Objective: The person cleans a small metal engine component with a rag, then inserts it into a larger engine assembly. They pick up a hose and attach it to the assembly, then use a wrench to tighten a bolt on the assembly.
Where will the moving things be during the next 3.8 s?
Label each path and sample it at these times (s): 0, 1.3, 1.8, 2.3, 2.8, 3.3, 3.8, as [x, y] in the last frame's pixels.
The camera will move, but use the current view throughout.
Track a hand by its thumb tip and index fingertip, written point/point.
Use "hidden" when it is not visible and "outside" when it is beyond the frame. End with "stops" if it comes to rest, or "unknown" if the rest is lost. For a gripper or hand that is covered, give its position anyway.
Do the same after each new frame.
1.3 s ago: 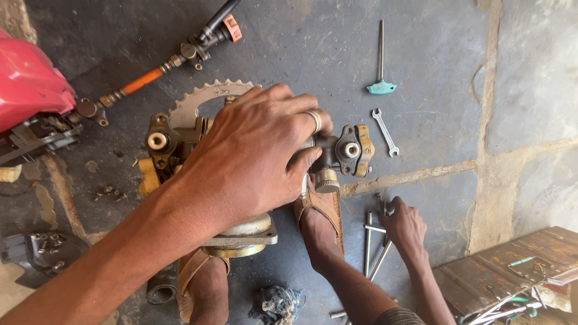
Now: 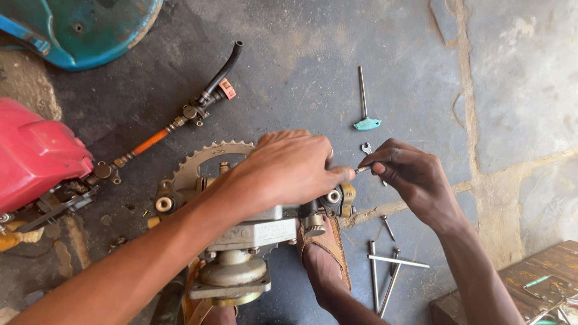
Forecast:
long steel bolt: [363, 169] [359, 176] [341, 177] [333, 178] [334, 183] [331, 182] [328, 181]
left hand: [346, 180]/[312, 190] [308, 182]/[296, 170] [308, 178]/[280, 169] [311, 184]/[295, 172] [309, 186]/[287, 174] [311, 183]/[291, 174] [306, 183]/[298, 174]
right hand: [371, 169]/[361, 164] [383, 184]/[378, 169] [366, 177]/[362, 171] [360, 176]/[362, 188] [360, 190]/[361, 181] [365, 179]/[364, 195] [358, 181]/[355, 186]

